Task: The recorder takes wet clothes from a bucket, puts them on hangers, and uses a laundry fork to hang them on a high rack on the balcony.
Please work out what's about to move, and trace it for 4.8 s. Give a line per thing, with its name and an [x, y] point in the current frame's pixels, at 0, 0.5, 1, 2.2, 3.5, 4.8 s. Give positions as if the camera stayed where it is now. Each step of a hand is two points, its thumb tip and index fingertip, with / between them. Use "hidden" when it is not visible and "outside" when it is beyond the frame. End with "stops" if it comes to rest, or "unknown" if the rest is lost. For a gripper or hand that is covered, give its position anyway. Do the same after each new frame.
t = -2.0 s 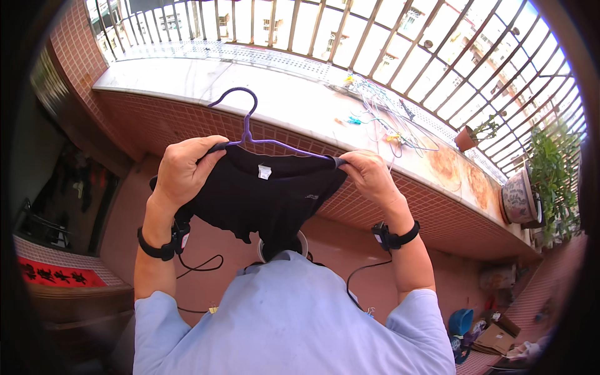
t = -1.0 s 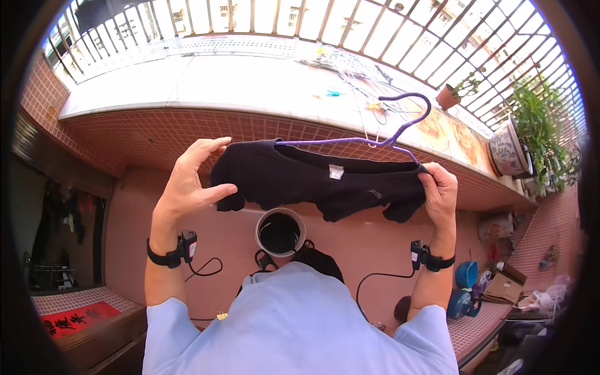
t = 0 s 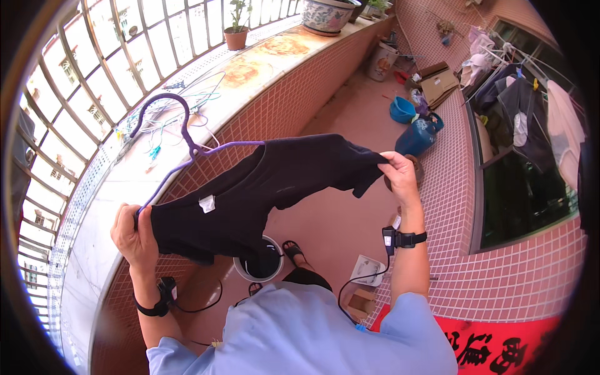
black T-shirt: [248, 197] [400, 285] [386, 281] outside hidden hidden
purple hanger: [195, 151] [265, 164] [340, 171] [379, 187] hidden hidden
laundry fork pole: hidden [369, 331] [369, 331] [345, 245] hidden hidden
left hand: [144, 203]/[142, 214] [198, 197]/[195, 202] [293, 187]/[282, 182] [252, 252]/[225, 263] unknown
right hand: [377, 164]/[371, 158] [430, 250]/[427, 245] [395, 338]/[391, 346] [334, 267]/[336, 275] outside/[88, 358] unknown

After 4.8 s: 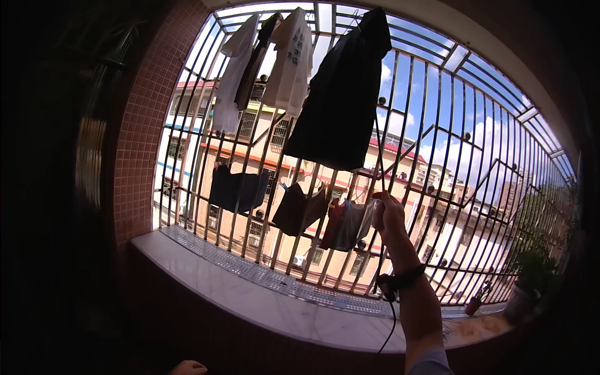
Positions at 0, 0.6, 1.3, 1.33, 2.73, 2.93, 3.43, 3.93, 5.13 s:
black T-shirt: [339, 94] [325, 77] [329, 100] [329, 100] hidden hidden hidden hidden hidden
laundry fork pole: [380, 159] [364, 130] [358, 194] [360, 206] hidden hidden hidden hidden hidden
left hand: [207, 368]/[208, 369] outside outside outside outside outside outside outside outside
right hand: [386, 191]/[375, 197] [372, 160]/[360, 164] [358, 228]/[356, 244] [361, 246]/[358, 261] unknown

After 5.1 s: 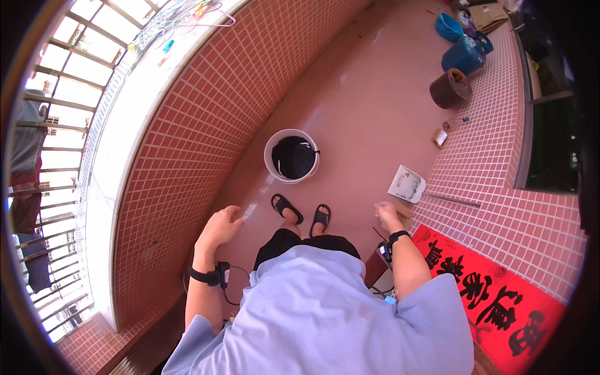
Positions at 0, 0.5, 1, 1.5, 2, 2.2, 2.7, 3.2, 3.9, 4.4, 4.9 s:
black shorts with white trim: [292, 157] [292, 157] [290, 156] [285, 152] [248, 147] [251, 149] [256, 126] [231, 117] [222, 128] [237, 92] [238, 113]
left hand: [244, 220]/[238, 209] [217, 227]/[213, 222] [236, 227]/[232, 223] [239, 223]/[235, 219] [252, 151]/[243, 146] [260, 150]/[253, 132] [229, 122]/[251, 96] [162, 126]/[173, 114] [212, 91]/[219, 80] [181, 114]/[186, 107] [175, 119]/[182, 113]
right hand: [374, 205]/[375, 207] [297, 174]/[301, 174] [287, 161]/[287, 157] [291, 165]/[289, 161] [278, 159]/[271, 160] [267, 156]/[261, 156] [290, 122]/[304, 113] [329, 69]/[328, 63] [243, 106]/[237, 88] [274, 29]/[281, 32] [316, 57]/[313, 50]

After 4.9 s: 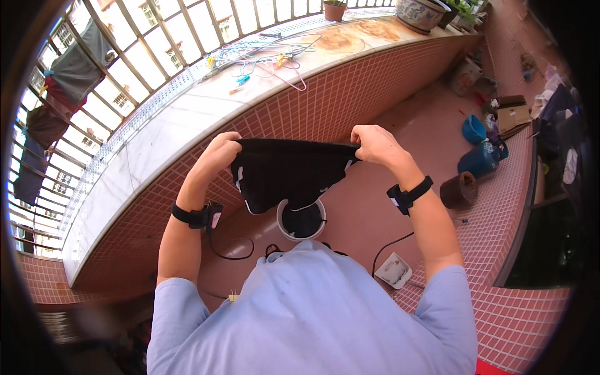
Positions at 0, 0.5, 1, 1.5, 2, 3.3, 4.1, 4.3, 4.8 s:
black shorts with white trim: [291, 171] [292, 177] [284, 190] [232, 207] [234, 236] [233, 244] [209, 221] [202, 215] [196, 207]
purple hanger: hidden [286, 44] [286, 44] [286, 44] [286, 44] [286, 44] [290, 38] [293, 17] [236, 113]
bunch of wire hangers with clips: [251, 54] [251, 54] [251, 54] [242, 55] [243, 59] [184, 111] stops
left hand: [236, 150]/[243, 147] [217, 177]/[219, 173] [238, 187]/[243, 182] [218, 213]/[220, 206] [210, 251]/[208, 244] [207, 265]/[208, 258] [181, 238]/[177, 232] [174, 231]/[168, 226] [163, 209]/[160, 205]
right hand: [360, 147]/[359, 141] [362, 153]/[360, 148] [333, 166]/[326, 163] [271, 67]/[270, 61] [263, 67]/[262, 66] [197, 107]/[198, 106] [311, 40]/[310, 41] [316, 20]/[316, 20] [275, 112]/[282, 121]

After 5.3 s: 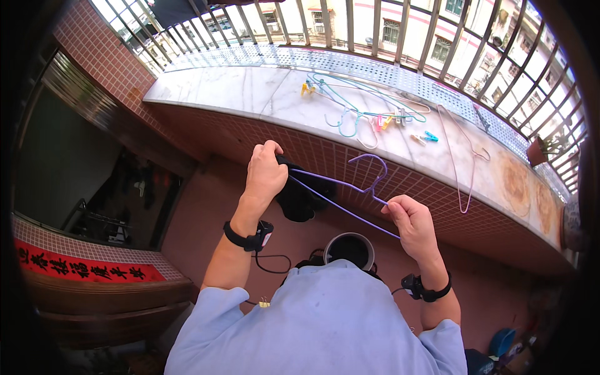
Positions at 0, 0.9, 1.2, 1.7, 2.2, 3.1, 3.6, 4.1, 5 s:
black shorts with white trim: [300, 192] [323, 194] [309, 182] [305, 193] [342, 182] [346, 180] [352, 186] [331, 194] [310, 195]
purple hanger: [370, 190] [406, 170] [359, 116] [327, 133] [356, 158] [392, 169] [367, 166] [343, 166] [290, 141]
blue clothespin: [429, 137] [429, 137] [429, 137] [429, 137] [429, 137] [429, 137] [429, 137] [429, 137] [442, 140]
left hand: [276, 164]/[277, 151] [311, 160]/[313, 149] [292, 140]/[291, 130] [279, 157]/[279, 146] [282, 160]/[286, 149] [283, 130]/[288, 123] [297, 137]/[304, 127] [280, 163]/[276, 156] [246, 159]/[243, 157]
right hand: [391, 202]/[386, 210] [399, 181]/[403, 170] [371, 193]/[381, 182] [351, 191]/[350, 180] [412, 174]/[405, 163] [411, 160]/[410, 154] [424, 178]/[421, 171] [394, 199]/[390, 192] [441, 138]/[444, 128]

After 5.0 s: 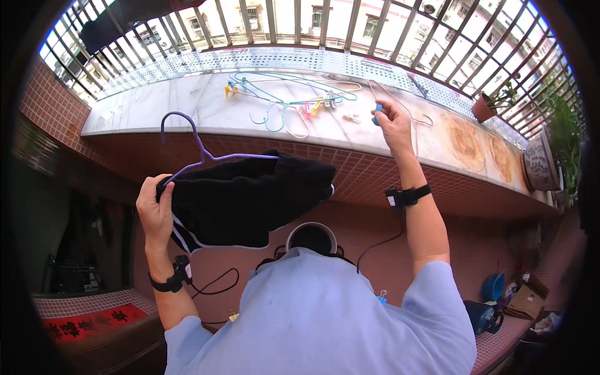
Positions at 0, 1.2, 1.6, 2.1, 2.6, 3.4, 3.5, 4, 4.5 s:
black shorts with white trim: [244, 202] [295, 201] [374, 215] [410, 240] [413, 249] [454, 259] [454, 254] [436, 256] [425, 241]
purple hanger: [204, 154] [305, 167] [424, 203] [467, 245] [468, 251] [505, 240] [506, 240] [495, 247] [487, 229]
white clothespin: [352, 118] [352, 118] [352, 118] [352, 118] [352, 118] [394, 126] [416, 141] [432, 172] [409, 161]
left hand: [172, 181]/[169, 178] [245, 175]/[240, 166] [305, 181]/[313, 168] [357, 190]/[374, 173] [369, 151]/[373, 139] [393, 119]/[397, 110] [409, 135]/[418, 125] [423, 164]/[431, 159] [407, 189]/[436, 142]
right hand: [375, 113]/[377, 103] [364, 200]/[374, 172] [438, 224]/[436, 224] [465, 269]/[463, 269] [473, 275]/[471, 276] [496, 276]/[493, 273] [497, 275]/[494, 272] [490, 279]/[487, 276] [486, 261]/[483, 260]

